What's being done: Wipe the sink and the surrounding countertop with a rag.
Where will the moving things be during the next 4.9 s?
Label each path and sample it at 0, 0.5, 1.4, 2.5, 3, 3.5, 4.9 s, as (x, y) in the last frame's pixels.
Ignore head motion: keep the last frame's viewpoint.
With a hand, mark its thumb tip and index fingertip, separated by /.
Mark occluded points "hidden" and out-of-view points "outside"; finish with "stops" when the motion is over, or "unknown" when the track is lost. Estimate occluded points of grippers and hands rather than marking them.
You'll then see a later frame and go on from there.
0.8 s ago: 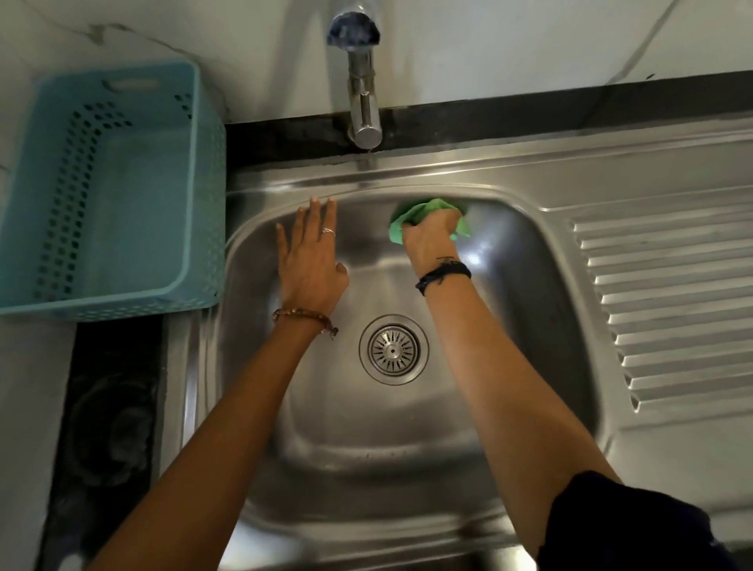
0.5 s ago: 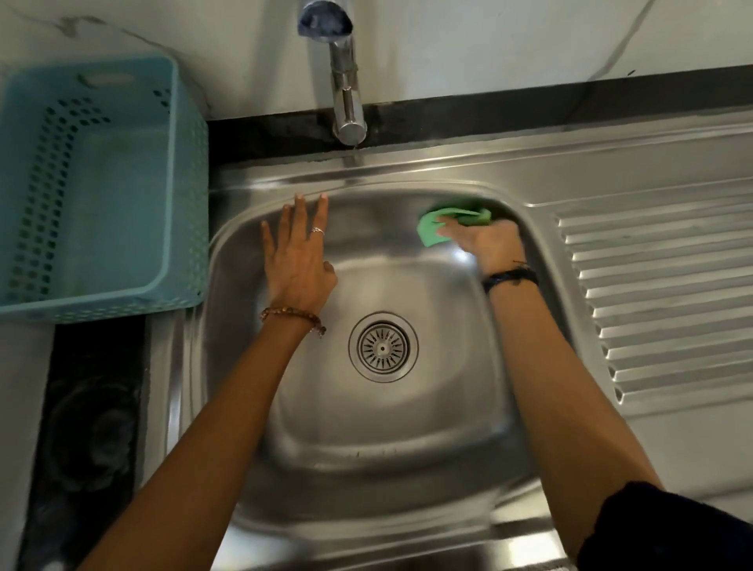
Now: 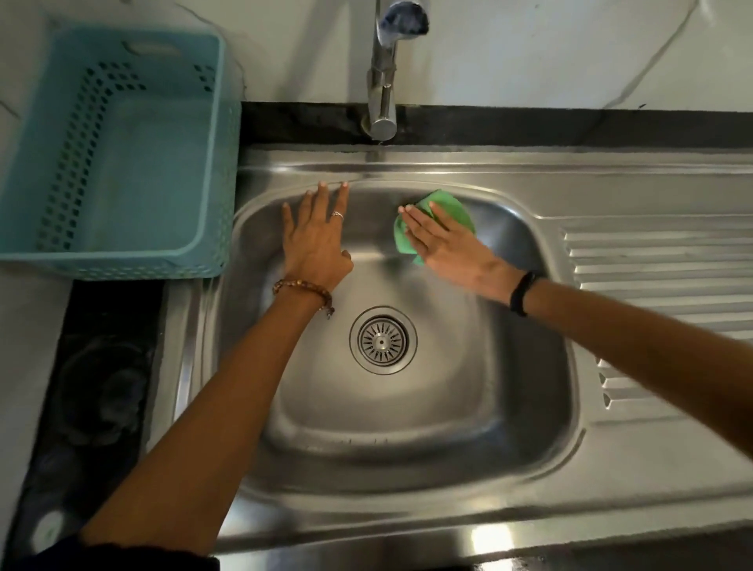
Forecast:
green cleaning rag: (433, 223) (469, 236) (514, 340) (306, 458) (256, 372) (304, 290) (381, 406)
left hand: (342, 246)/(341, 177) (337, 254)/(338, 184) outside/(351, 445) (289, 519)/(258, 445) (291, 549)/(236, 405) (284, 488)/(242, 367) (330, 355)/(318, 341)
right hand: (431, 256)/(413, 231) (473, 255)/(448, 247) (514, 366)/(515, 364) (294, 440)/(281, 454) (259, 377)/(255, 368) (332, 284)/(307, 279) (414, 385)/(400, 366)

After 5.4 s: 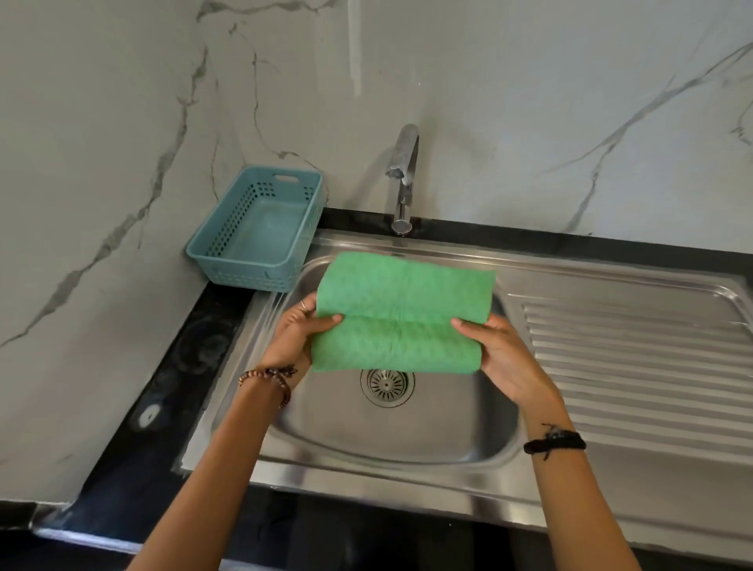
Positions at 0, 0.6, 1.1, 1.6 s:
green cleaning rag: (402, 316) (394, 343) (372, 349) (288, 259)
left hand: (346, 324)/(348, 301) (319, 312)/(357, 322) (326, 326)/(324, 332) (237, 255)/(236, 254)
right hand: (447, 326)/(440, 311) (438, 332)/(423, 327) (433, 331)/(418, 330) (334, 233)/(333, 209)

